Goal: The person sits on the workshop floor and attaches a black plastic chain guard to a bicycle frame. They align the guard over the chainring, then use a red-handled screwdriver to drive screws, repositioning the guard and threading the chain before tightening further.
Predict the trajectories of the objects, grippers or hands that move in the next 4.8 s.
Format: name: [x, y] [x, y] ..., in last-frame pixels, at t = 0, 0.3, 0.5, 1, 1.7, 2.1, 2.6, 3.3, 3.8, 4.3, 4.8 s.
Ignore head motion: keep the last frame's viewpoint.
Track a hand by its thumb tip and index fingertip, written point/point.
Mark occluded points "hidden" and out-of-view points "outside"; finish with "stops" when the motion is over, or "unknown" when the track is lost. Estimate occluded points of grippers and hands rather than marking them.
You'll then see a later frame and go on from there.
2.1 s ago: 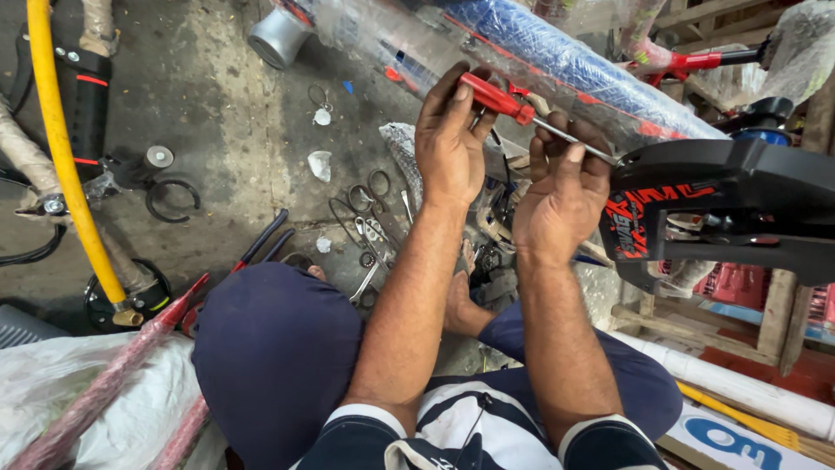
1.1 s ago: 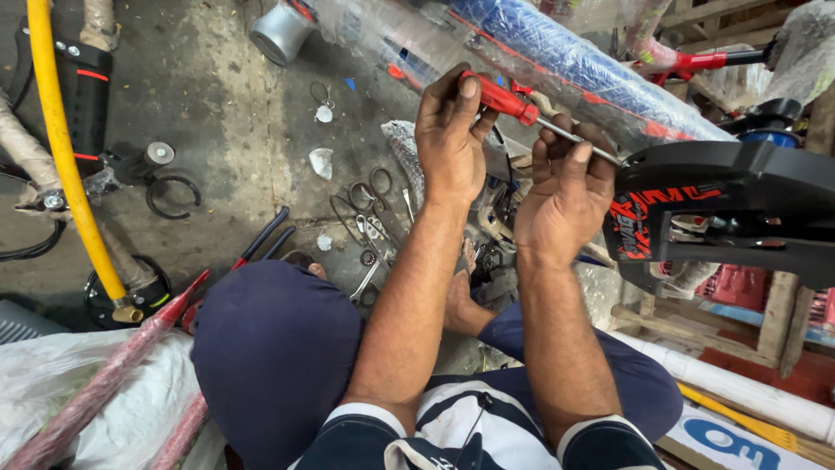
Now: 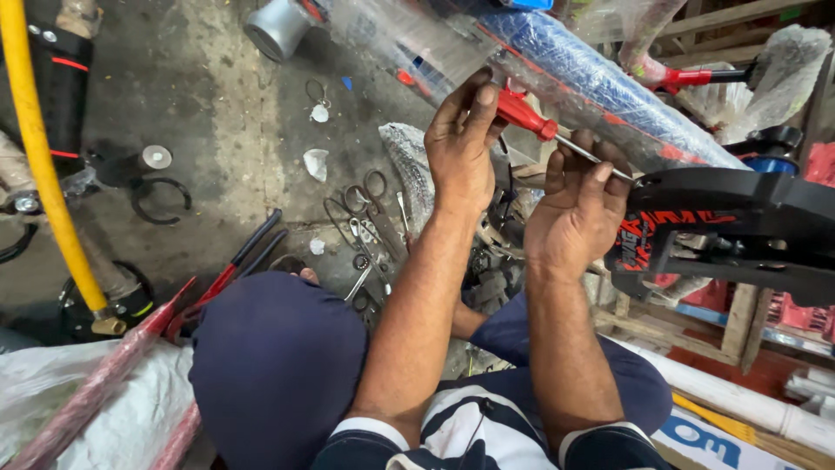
red-handled screwdriver: [544, 128] [537, 125] [527, 125] [521, 120] [516, 117] [514, 122] [513, 123] [513, 121] [520, 122] [518, 121] [510, 121]
left hand: [486, 95]/[483, 73] [473, 97]/[472, 79] [465, 88]/[463, 72] [455, 93]/[455, 71] [442, 92]/[446, 72] [443, 90]/[446, 77] [446, 84]/[448, 71] [442, 88]/[445, 67] [444, 88]/[449, 83] [444, 88]/[448, 82] [436, 89]/[447, 85]
right hand: [607, 169]/[608, 149] [601, 165]/[600, 146] [592, 163]/[591, 145] [586, 160]/[585, 143] [582, 158]/[581, 140] [580, 159]/[579, 141] [580, 158]/[575, 141] [582, 159]/[573, 139] [594, 158]/[588, 139] [588, 157]/[580, 142] [579, 157]/[575, 137]

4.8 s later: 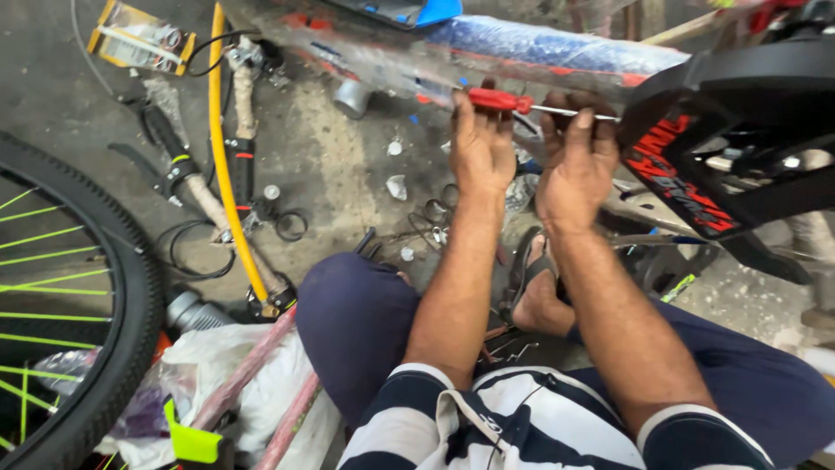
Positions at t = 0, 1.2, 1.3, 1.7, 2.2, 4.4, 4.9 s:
red-handled screwdriver: [523, 104] [519, 111] [521, 111] [521, 109] [506, 108] hidden [482, 297]
left hand: [458, 100]/[472, 94] [460, 99]/[475, 82] [465, 95]/[473, 79] [469, 95]/[479, 80] [463, 96]/[459, 77] unknown
right hand: [588, 116]/[584, 98] [588, 118]/[581, 101] [589, 119]/[582, 102] [590, 119]/[580, 102] [561, 119]/[546, 111] [504, 307]/[496, 295] [449, 319]/[453, 319]

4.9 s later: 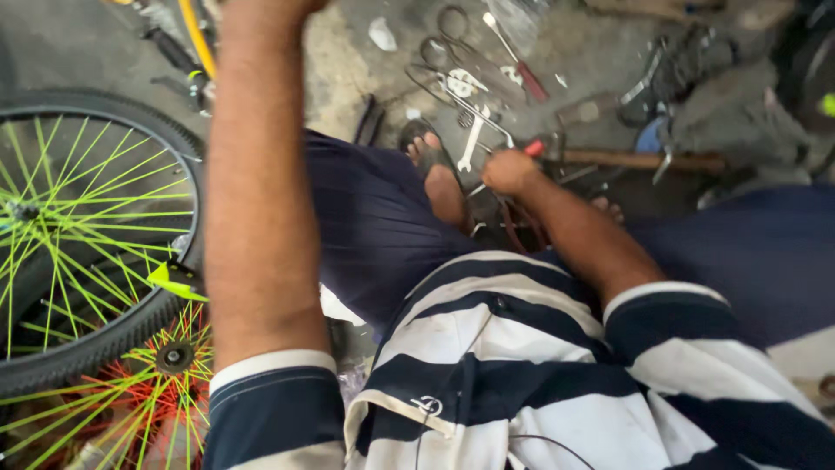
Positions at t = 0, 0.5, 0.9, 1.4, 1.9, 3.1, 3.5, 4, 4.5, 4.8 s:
red-handled screwdriver: [532, 150] [550, 119] [588, 54] hidden hidden hidden hidden hidden hidden hidden
right hand: [490, 182]/[498, 181] [482, 153]/[474, 143] [537, 80]/[535, 57] unknown

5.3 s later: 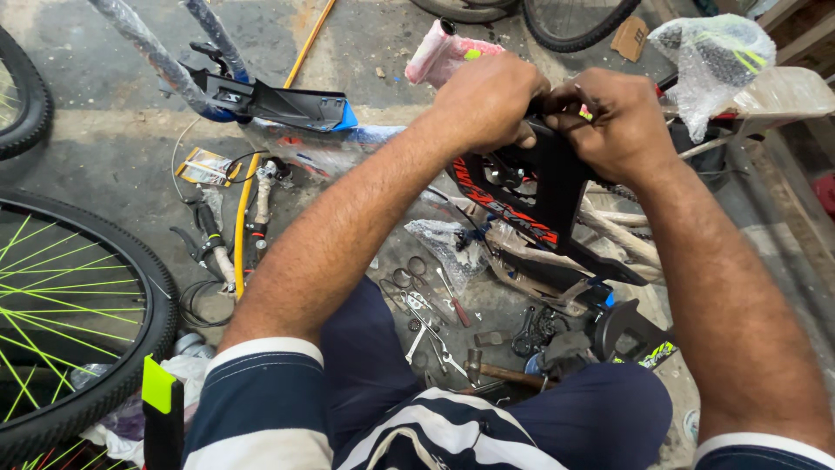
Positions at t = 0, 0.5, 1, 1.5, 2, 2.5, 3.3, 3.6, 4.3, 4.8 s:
red-handled screwdriver: [587, 104] [601, 111] [589, 101] [583, 98] [578, 100] [578, 105] [566, 97] [568, 107] [564, 104] [560, 108]
right hand: [561, 117]/[553, 104] [562, 123]/[558, 107] [559, 120]/[554, 103] [562, 120]/[550, 102] [549, 123]/[550, 105] [557, 123]/[549, 107] [538, 116]/[555, 105] [548, 116]/[559, 104] [546, 116]/[556, 95] [538, 107]/[566, 101]

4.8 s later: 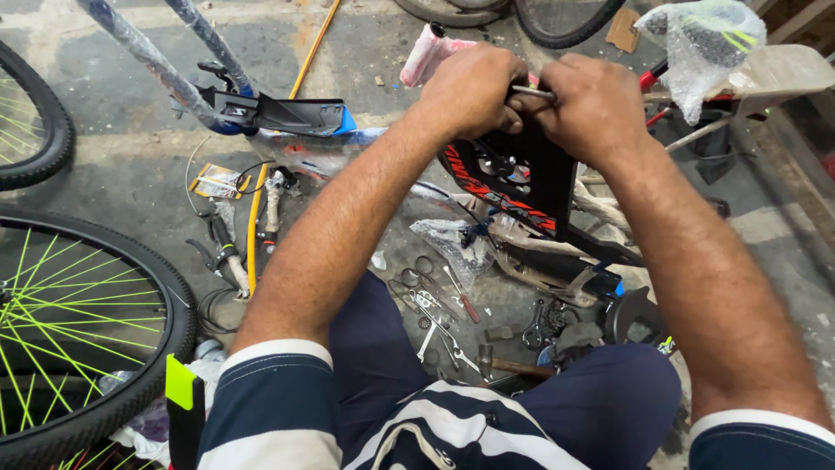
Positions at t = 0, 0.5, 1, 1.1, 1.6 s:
red-handled screwdriver: [545, 95] [499, 361] [546, 294] [566, 281] [649, 59]
left hand: [514, 130]/[516, 91] [526, 96]/[524, 94] [510, 124]/[518, 90] stops
right hand: [525, 97]/[550, 88] [479, 333]/[477, 337] [540, 322]/[533, 288] [577, 334]/[556, 272] [672, 84]/[670, 44]

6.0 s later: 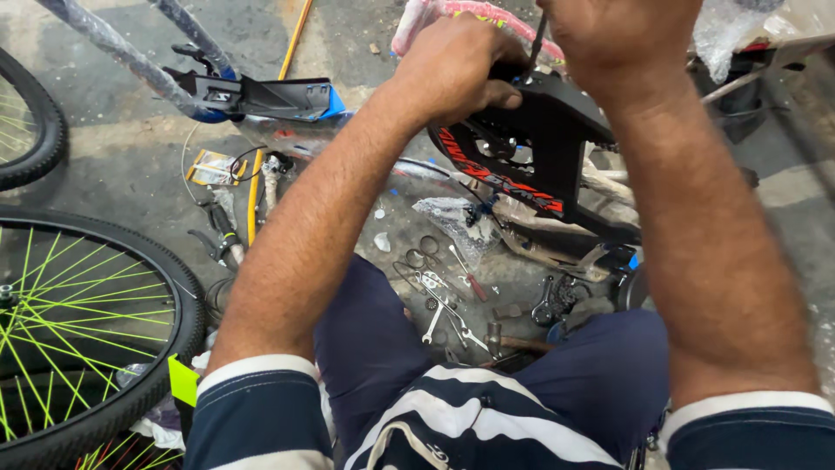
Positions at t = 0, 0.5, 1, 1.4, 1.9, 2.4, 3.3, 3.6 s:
red-handled screwdriver: hidden hidden outside outside outside [538, 5] [549, 45] [551, 53]

